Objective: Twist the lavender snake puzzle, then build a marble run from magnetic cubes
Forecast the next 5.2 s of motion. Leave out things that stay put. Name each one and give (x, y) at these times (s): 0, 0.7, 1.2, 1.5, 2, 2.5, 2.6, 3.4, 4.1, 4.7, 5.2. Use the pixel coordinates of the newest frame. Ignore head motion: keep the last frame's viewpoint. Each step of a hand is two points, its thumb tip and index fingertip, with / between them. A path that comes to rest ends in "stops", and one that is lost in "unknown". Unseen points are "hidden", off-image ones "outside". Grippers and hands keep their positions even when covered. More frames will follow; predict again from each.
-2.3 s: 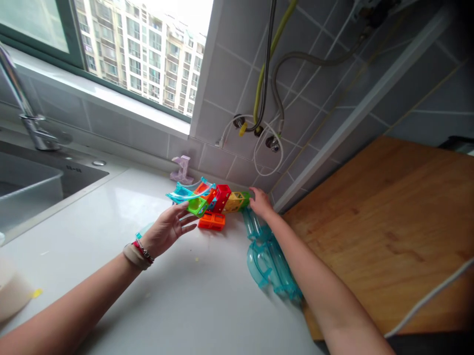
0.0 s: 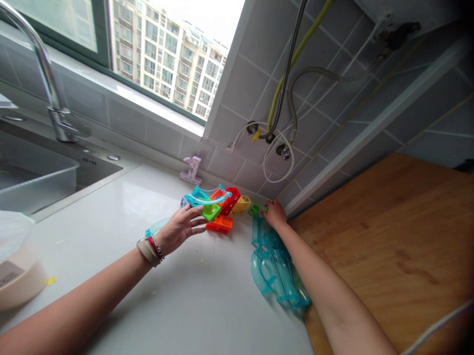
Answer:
green, blue and orange cube assembly with curved track: (210, 206) (208, 205) (208, 206) (208, 206) (210, 203) (211, 206) (212, 206) (211, 208) (211, 206) (213, 208) (220, 223)
yellow magnetic cube: (240, 205) (238, 207) (242, 213) (246, 215) (219, 243) (204, 241) (207, 241) (200, 243) (197, 245) (206, 251) (219, 243)
yellow magnetic cube: hidden hidden hidden (256, 209) (233, 249) (215, 248) (218, 248) (208, 253) (243, 242) stops
left hand: (205, 208)/(205, 208) (204, 208)/(205, 206) (204, 208)/(204, 208) (204, 208)/(203, 208) (203, 207)/(208, 207) (203, 209)/(216, 210) (203, 207)/(214, 208) (203, 211)/(207, 213) (200, 207)/(209, 212) (202, 207)/(209, 211) (213, 223)/(218, 222)
right hand: (263, 211)/(265, 206) (242, 206)/(239, 200) (240, 212)/(239, 199) (249, 203)/(251, 203) (216, 255)/(228, 241) (201, 249)/(212, 239) (204, 249)/(216, 240) (193, 254)/(208, 246) (222, 246)/(222, 240) (210, 256)/(211, 244) (213, 248)/(223, 236)

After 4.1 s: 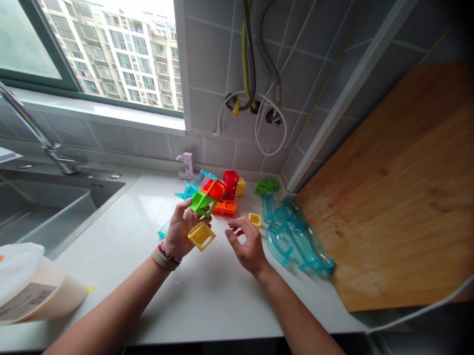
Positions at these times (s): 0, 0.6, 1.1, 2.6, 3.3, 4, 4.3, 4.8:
green, blue and orange cube assembly with curved track: (205, 196) (208, 198) (221, 210) (225, 215) (220, 215) (214, 213) (212, 214) (210, 215)
yellow magnetic cube: (201, 236) (213, 239) (226, 228) (224, 232) (218, 233) (208, 234) stops
left hand: (194, 200)/(205, 202) (195, 200)/(205, 202) (213, 212)/(218, 209) (219, 214)/(217, 212) (205, 206)/(202, 207) (206, 205)/(204, 199) (206, 206)/(204, 202) (204, 209)/(203, 203)
right hand: (227, 231)/(226, 225) (216, 242)/(217, 232) (220, 235)/(229, 221) (219, 235)/(235, 220) (224, 237)/(225, 241) (215, 246)/(214, 250) (217, 245)/(214, 237) (215, 249)/(214, 235)

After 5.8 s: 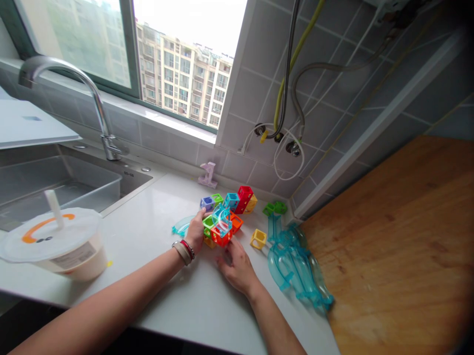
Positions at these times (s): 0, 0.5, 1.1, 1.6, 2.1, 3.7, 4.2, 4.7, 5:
green, blue and orange cube assembly with curved track: (218, 226) (209, 223) (216, 238) stops
yellow magnetic cube: (210, 241) (213, 242) hidden hidden hidden (221, 250) stops
purple and green cube pair: (212, 202) (212, 202) (212, 202) (212, 202) (212, 202) (216, 185) (232, 196) (215, 187) (200, 198)
left hand: (208, 208)/(218, 215) (207, 215)/(217, 215) (213, 206)/(223, 218) (218, 209)/(223, 216) (223, 216)/(227, 218) (223, 193)/(219, 178) (247, 192)/(246, 190) (224, 183)/(220, 184) (209, 194)/(206, 190)
right hand: (218, 259)/(217, 240) (233, 242)/(229, 242) (243, 237)/(238, 239) (238, 238)/(235, 242) (236, 238)/(233, 235) (251, 230)/(239, 227) (257, 230)/(243, 230) (254, 230)/(240, 235) (252, 229)/(238, 235)

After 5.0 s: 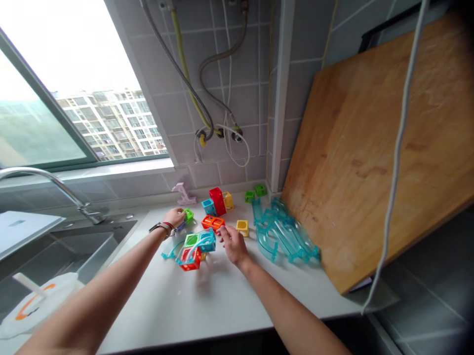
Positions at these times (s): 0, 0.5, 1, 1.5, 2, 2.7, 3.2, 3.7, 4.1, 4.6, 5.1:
red magnetic cube: (216, 195) (216, 195) (217, 194) (215, 176) (178, 287) (219, 267) (212, 269) (213, 269) (216, 270) (233, 243) (217, 242)
left hand: (188, 212)/(185, 210) (204, 203)/(201, 193) (221, 201)/(219, 190) (222, 185)/(214, 175) (182, 301)/(172, 268) (153, 278)/(160, 265) (169, 238)/(187, 233) (169, 242)/(193, 237) (198, 264)/(195, 237) (192, 255)/(191, 240) (188, 248)/(188, 236)
right hand: (222, 226)/(216, 236) (221, 228)/(216, 236) (219, 228)/(215, 237) (223, 226)/(220, 230) (226, 228)/(218, 228) (221, 280)/(223, 259) (217, 277)/(213, 257) (215, 279)/(212, 260) (211, 280)/(215, 258) (231, 249)/(233, 231) (217, 251)/(213, 234)

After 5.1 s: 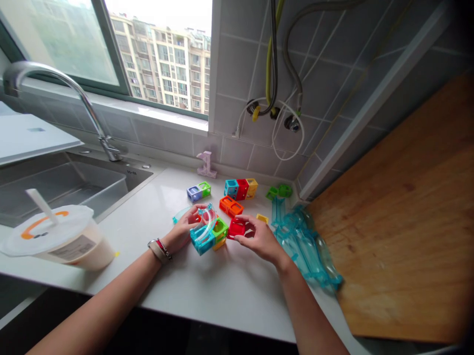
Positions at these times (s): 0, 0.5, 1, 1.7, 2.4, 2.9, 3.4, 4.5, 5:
yellow magnetic cube: (219, 244) (217, 250) (215, 252) (218, 253) (215, 253) stops
left hand: (207, 223)/(207, 209) (208, 224)/(212, 214) (209, 224)/(215, 215) (207, 222)/(213, 214) (208, 221)/(210, 216) (209, 219)/(213, 215) (204, 214)/(209, 213) (151, 271)/(168, 264) (232, 310)/(237, 278)
right hand: (236, 238)/(235, 218) (235, 244)/(230, 222) (232, 242)/(231, 222) (231, 244)/(230, 222) (225, 251)/(228, 219) (222, 249)/(223, 227) (224, 244)/(229, 218) (283, 258)/(286, 243) (247, 350)/(253, 314)

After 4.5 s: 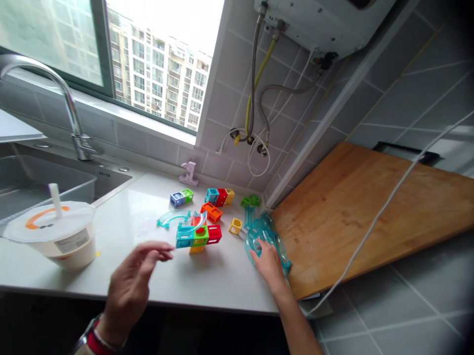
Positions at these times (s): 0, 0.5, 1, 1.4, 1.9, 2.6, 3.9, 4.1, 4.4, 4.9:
curved translucent teal track: hidden (218, 268) (154, 265) (150, 263) stops
straight translucent teal track: hidden (238, 281) (215, 260) (207, 252) (209, 248) (208, 246) (201, 243) stops
left hand: (161, 251)/(171, 248) (218, 281)/(220, 263) (154, 275)/(159, 263) (158, 266)/(156, 241) (197, 240)/(203, 228) (193, 237)/(199, 222) (187, 246)/(173, 222) (182, 250)/(168, 225) (180, 263)/(184, 252) (186, 269)/(189, 266)
right hand: (253, 251)/(255, 240) (228, 306)/(232, 287) (194, 272)/(204, 268) (185, 258)/(201, 256) (189, 255)/(203, 251) (193, 255)/(206, 246) (212, 266)/(212, 262) (261, 256)/(259, 254) (266, 255)/(270, 247) (268, 248)/(270, 240)

